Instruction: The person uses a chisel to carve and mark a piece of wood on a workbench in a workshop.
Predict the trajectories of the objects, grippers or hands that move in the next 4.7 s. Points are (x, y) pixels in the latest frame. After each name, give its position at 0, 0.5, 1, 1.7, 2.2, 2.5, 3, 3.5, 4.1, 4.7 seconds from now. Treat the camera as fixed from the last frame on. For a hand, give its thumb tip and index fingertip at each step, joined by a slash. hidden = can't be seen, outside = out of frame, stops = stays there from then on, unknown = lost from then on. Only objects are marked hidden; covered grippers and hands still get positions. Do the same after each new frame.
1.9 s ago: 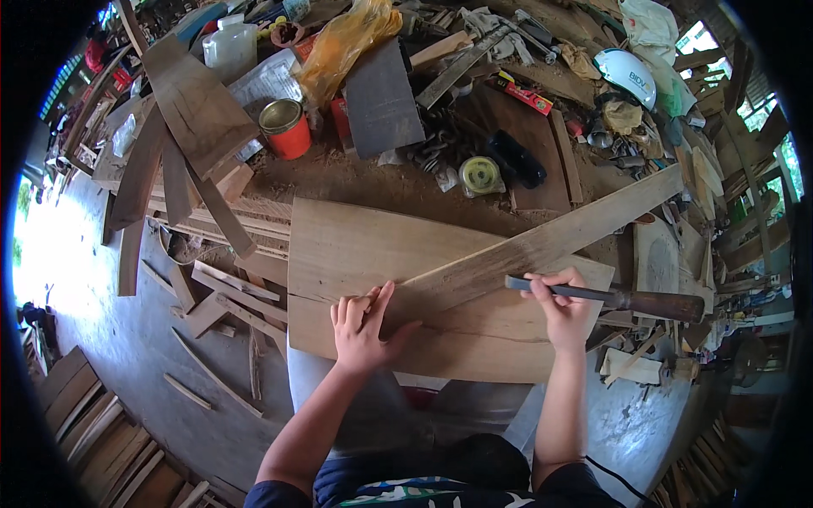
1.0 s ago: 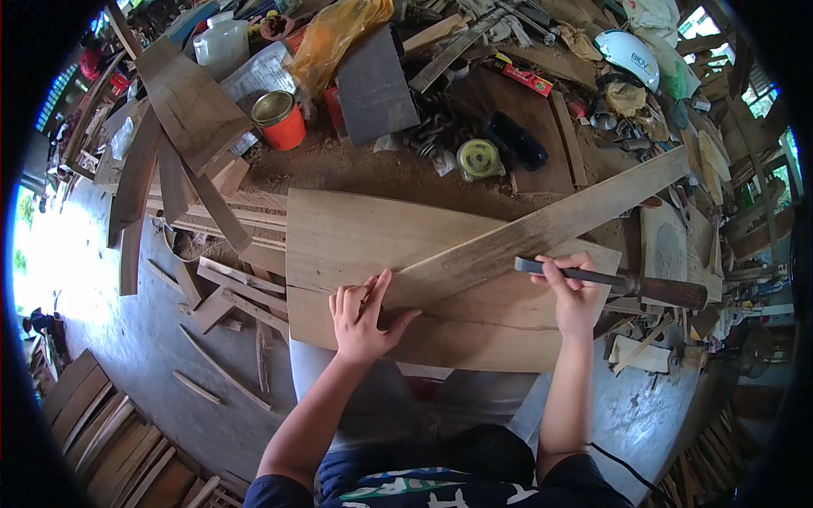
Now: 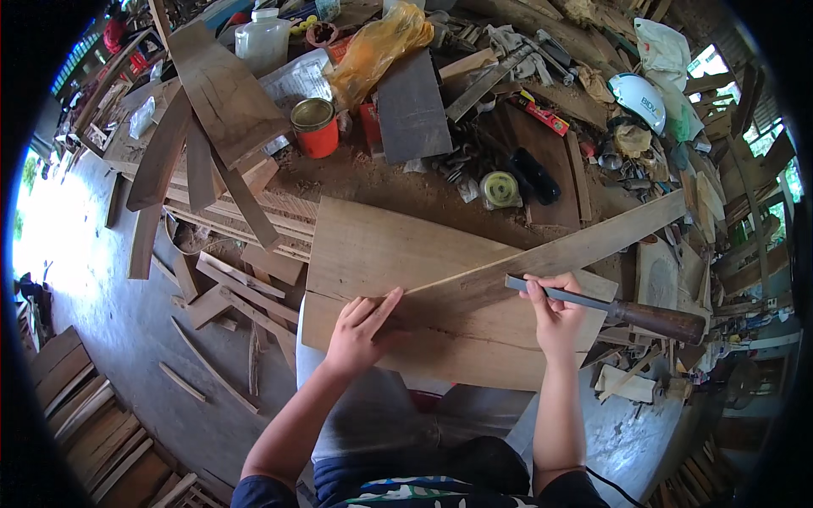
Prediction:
wooden-handled chisel: (610, 307) (608, 294) (609, 276) (552, 293) (534, 291) (540, 295) (578, 305) (560, 315) (534, 324) (556, 330)
long thin wooden strip: (549, 262) (547, 262) (547, 261) (538, 266) (537, 267) (536, 268) (536, 271) (539, 269) (535, 276) (533, 273)
right hand: (525, 285)/(532, 286) (519, 283)/(525, 283) (520, 272)/(533, 271) (460, 293)/(470, 290) (444, 298)/(452, 296) (450, 294)/(458, 295) (493, 294)/(501, 293) (472, 310)/(481, 308) (442, 324)/(451, 322) (477, 323)/(487, 320)

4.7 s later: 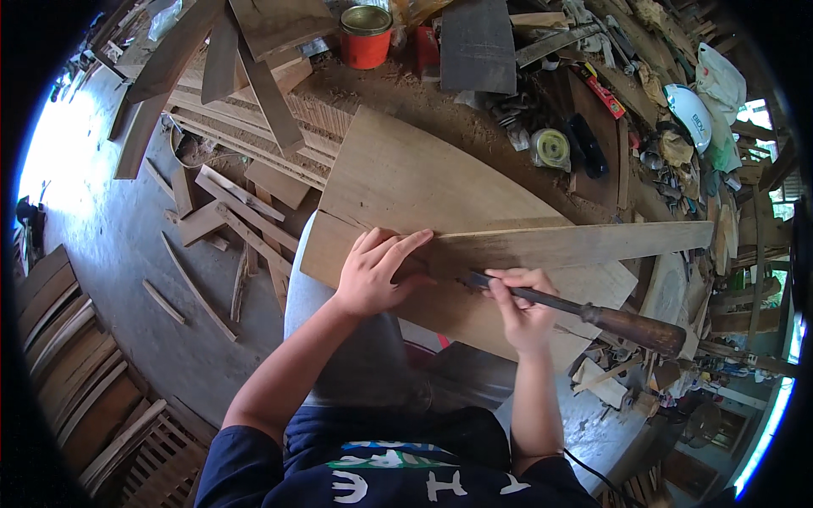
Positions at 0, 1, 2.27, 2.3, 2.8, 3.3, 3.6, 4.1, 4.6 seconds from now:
wooden-handled chisel: (581, 310) (587, 305) (556, 290) (563, 287) (565, 288) (613, 299) (601, 304) (572, 286) (625, 338)
long thin wooden strip: (572, 245) (569, 246) (568, 249) (567, 247) (573, 241) (572, 239) (572, 232) (583, 227) (546, 247)
left hand: (425, 280)/(430, 230) (425, 279)/(429, 232) (424, 280)/(417, 227) (423, 279)/(416, 226) (410, 279)/(408, 233) (402, 275)/(401, 233) (405, 273)/(400, 229) (398, 265)/(389, 221) (356, 232)/(356, 216)
right hand: (502, 283)/(513, 282) (499, 275)/(510, 275) (452, 260)/(461, 260) (463, 257)/(472, 258) (484, 252)/(491, 253) (544, 262)/(546, 264) (539, 270)/(543, 272) (512, 278)/(515, 281) (592, 290)/(593, 294)

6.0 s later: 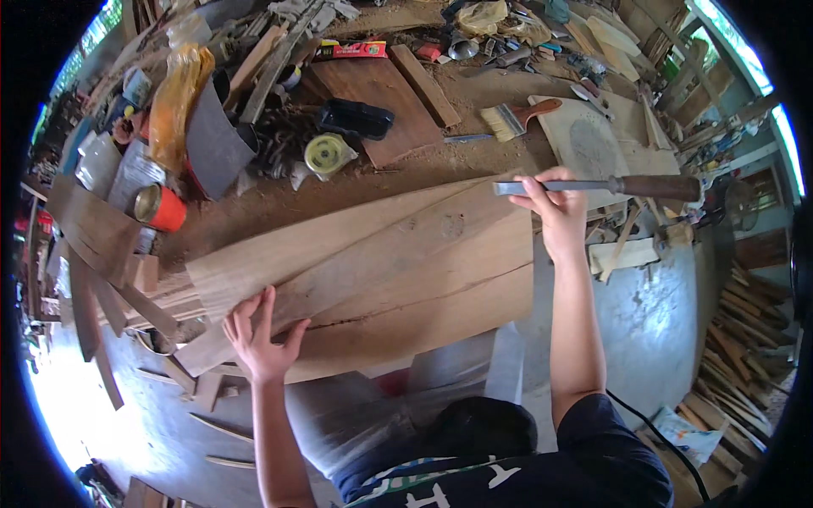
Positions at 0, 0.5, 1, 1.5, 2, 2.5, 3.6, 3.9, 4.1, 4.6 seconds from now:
wooden-handled chisel: (603, 185) (614, 192) (611, 192) (592, 201) (578, 202) (563, 205) (551, 206) (582, 195) (543, 206) (544, 209)
left hand: (303, 320)/(269, 288) (303, 321)/(267, 290) (305, 322)/(265, 289) (304, 323)/(263, 291) (301, 325)/(257, 294) (298, 325)/(255, 295) (295, 328)/(252, 298) (299, 325)/(257, 295) (293, 330)/(251, 300) (295, 330)/(252, 300)
right hand: (522, 182)/(530, 183) (536, 186)/(544, 188) (532, 188)/(540, 188) (513, 201)/(523, 202) (501, 206)/(510, 206) (487, 213)/(493, 213) (460, 218)/(469, 214) (495, 202)/(503, 199) (452, 218)/(462, 214) (458, 220)/(467, 215)

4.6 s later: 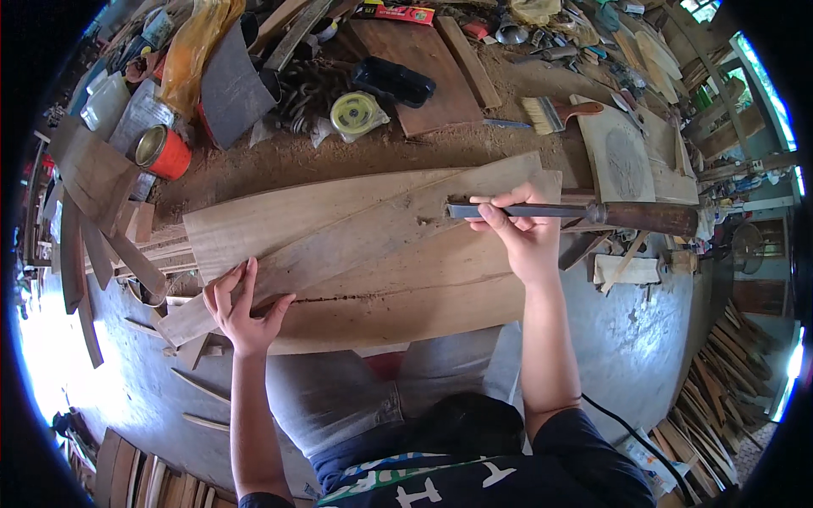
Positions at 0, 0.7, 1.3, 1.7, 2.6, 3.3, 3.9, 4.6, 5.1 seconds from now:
wooden-handled chisel: (579, 212) (608, 210) (615, 208) (579, 210) (582, 200) (571, 199) (545, 213) (594, 226) (646, 238)
right hand: (489, 206)/(499, 203) (522, 200)/(527, 199) (529, 196)/(534, 197) (497, 204)/(504, 200) (496, 193)/(502, 190) (478, 204)/(481, 200) (454, 228)/(455, 223) (510, 221)/(511, 216) (585, 205)/(588, 202)

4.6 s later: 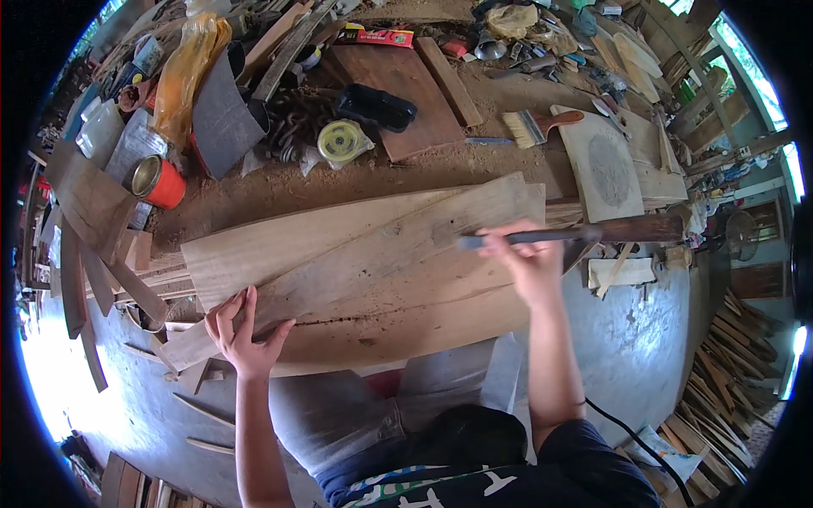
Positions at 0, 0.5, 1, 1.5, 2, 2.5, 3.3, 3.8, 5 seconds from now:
wooden-handled chisel: (578, 235) (632, 240) (623, 223) (616, 221) (602, 222) (605, 228) (607, 205) (619, 186) (611, 216)
right hand: (495, 237)/(495, 232) (569, 215)/(572, 211) (556, 204)/(558, 203) (543, 200)/(545, 200) (533, 206)/(536, 205) (540, 203)/(542, 205) (530, 198)/(532, 198) (541, 178)/(543, 179) (539, 207)/(542, 207)

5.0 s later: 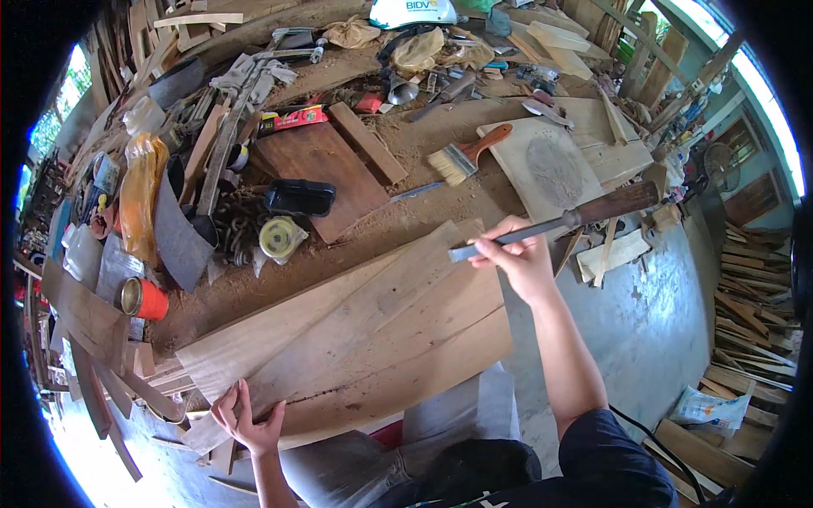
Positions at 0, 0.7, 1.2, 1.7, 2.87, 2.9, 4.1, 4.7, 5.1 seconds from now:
wooden-handled chisel: (560, 222) (543, 239) (580, 240) (550, 247) (545, 227) (554, 224) (550, 218) (509, 241) (504, 251)
right hand: (483, 239)/(487, 238) (468, 263)/(472, 262) (506, 244)/(509, 240) (473, 263)/(476, 261) (464, 245)/(468, 245) (473, 236)/(477, 237) (459, 234)/(464, 233) (417, 265)/(424, 262) (423, 275)/(431, 272)

